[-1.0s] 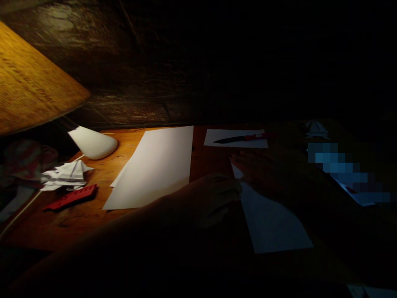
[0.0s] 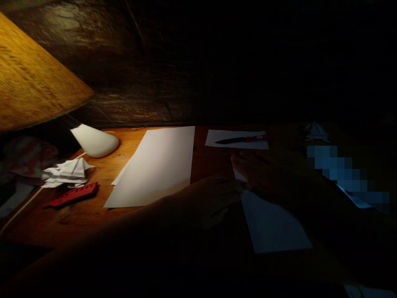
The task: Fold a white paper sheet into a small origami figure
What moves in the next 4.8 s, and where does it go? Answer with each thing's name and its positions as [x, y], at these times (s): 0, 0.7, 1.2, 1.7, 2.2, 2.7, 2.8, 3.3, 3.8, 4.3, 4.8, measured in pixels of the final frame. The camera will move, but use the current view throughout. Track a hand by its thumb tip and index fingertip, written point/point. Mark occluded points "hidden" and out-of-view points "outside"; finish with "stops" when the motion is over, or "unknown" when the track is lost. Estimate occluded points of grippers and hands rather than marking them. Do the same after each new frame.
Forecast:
left hand: [228, 209]/[244, 203] [227, 209]/[245, 203] [227, 209]/[243, 203] [235, 192]/[242, 194] [240, 184]/[242, 183] [238, 185]/[241, 177] [238, 185]/[241, 178] [239, 186]/[241, 178] [239, 188]/[240, 177] [238, 188]/[248, 173] [239, 189]/[248, 174]
right hand: [243, 183]/[231, 162] [243, 184]/[231, 163] [243, 187]/[232, 163] [245, 178]/[232, 162] [247, 177]/[232, 160] [251, 178]/[239, 159] [255, 165]/[243, 159] [253, 176]/[247, 162] [259, 182]/[247, 155] [265, 186]/[254, 152] [261, 179]/[252, 168]

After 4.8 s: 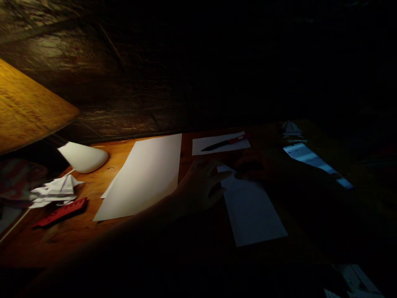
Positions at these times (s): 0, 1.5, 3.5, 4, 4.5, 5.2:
folded white paper sheet: [251, 208] [251, 212] [251, 213] [246, 224] [249, 217] [249, 210]
right hand: [243, 178]/[235, 168] [240, 184]/[243, 180] [250, 165]/[250, 164] unknown

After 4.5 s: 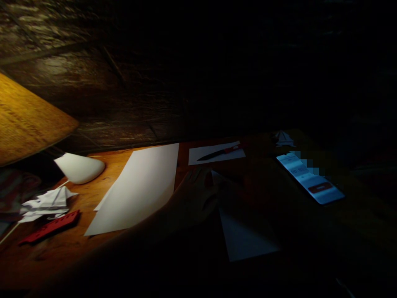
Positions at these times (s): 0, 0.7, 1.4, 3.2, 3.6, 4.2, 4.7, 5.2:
folded white paper sheet: [244, 229] [245, 221] [246, 221] [245, 220] [241, 207] [240, 219] [233, 223] [220, 215]
left hand: [216, 199]/[221, 188] [218, 200]/[225, 187] [221, 207]/[227, 189] [219, 202]/[214, 178] [218, 201]/[209, 186] [216, 188]/[211, 186] [213, 181]/[205, 168] [216, 188]/[212, 171]
right hand: [239, 190]/[236, 179] [230, 186]/[223, 183] [230, 188]/[228, 184] unknown

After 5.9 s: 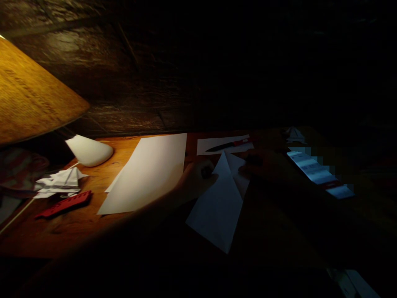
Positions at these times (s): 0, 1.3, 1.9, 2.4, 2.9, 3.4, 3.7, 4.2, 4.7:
folded white paper sheet: [221, 203] [222, 207] [222, 207] [226, 210] [234, 214] stops
left hand: [216, 176]/[211, 175] [219, 180]/[222, 173] [212, 180]/[220, 183] [213, 186]/[233, 181] [223, 193]/[245, 184] [220, 193]/[244, 185] [220, 194]/[245, 186] [218, 195]/[245, 190] [217, 195]/[245, 190]
right hand: [242, 168]/[240, 163] [249, 176]/[242, 178] [251, 173]/[242, 173] [251, 167]/[245, 168] [252, 164]/[245, 164] [250, 162]/[245, 162] [250, 160]/[246, 161] [248, 159]/[245, 160] [247, 158]/[243, 160]

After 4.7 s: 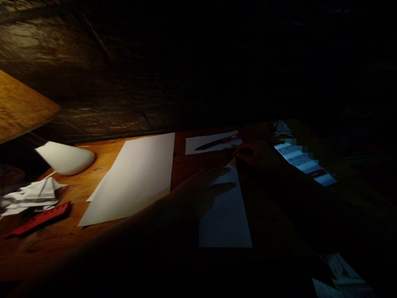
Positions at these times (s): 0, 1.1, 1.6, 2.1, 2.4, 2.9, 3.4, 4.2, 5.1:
folded white paper sheet: [226, 209] [225, 211] [225, 212] [222, 217] [219, 226] [222, 227] [224, 232] [223, 226] [225, 228]
left hand: [208, 194]/[235, 187] [209, 195]/[236, 187] [211, 195]/[235, 184] [223, 181]/[213, 164] [227, 194]/[219, 185] [225, 188]/[215, 193] [228, 196]/[219, 202] [225, 193]/[214, 199] [225, 193]/[212, 199]
right hand: [236, 154]/[233, 156] [234, 160]/[235, 159] [233, 164]/[235, 162] [227, 157]/[226, 161] [222, 162]/[220, 163] [216, 168]/[228, 176] [215, 173]/[220, 178] [215, 176]/[220, 180] [215, 176]/[221, 181]

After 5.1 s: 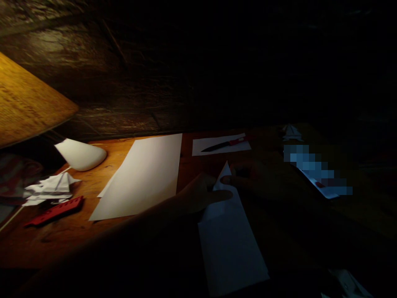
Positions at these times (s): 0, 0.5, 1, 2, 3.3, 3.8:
folded white paper sheet: [231, 232] [236, 219] stops
left hand: [231, 196]/[217, 202] [226, 194]/[233, 177] [230, 211]/[242, 193] [227, 210]/[243, 192] stops
right hand: [222, 179]/[228, 183] [226, 169]/[235, 176] [228, 171]/[234, 175] [230, 170]/[227, 158] [227, 163]/[231, 158] [236, 163]/[228, 160]

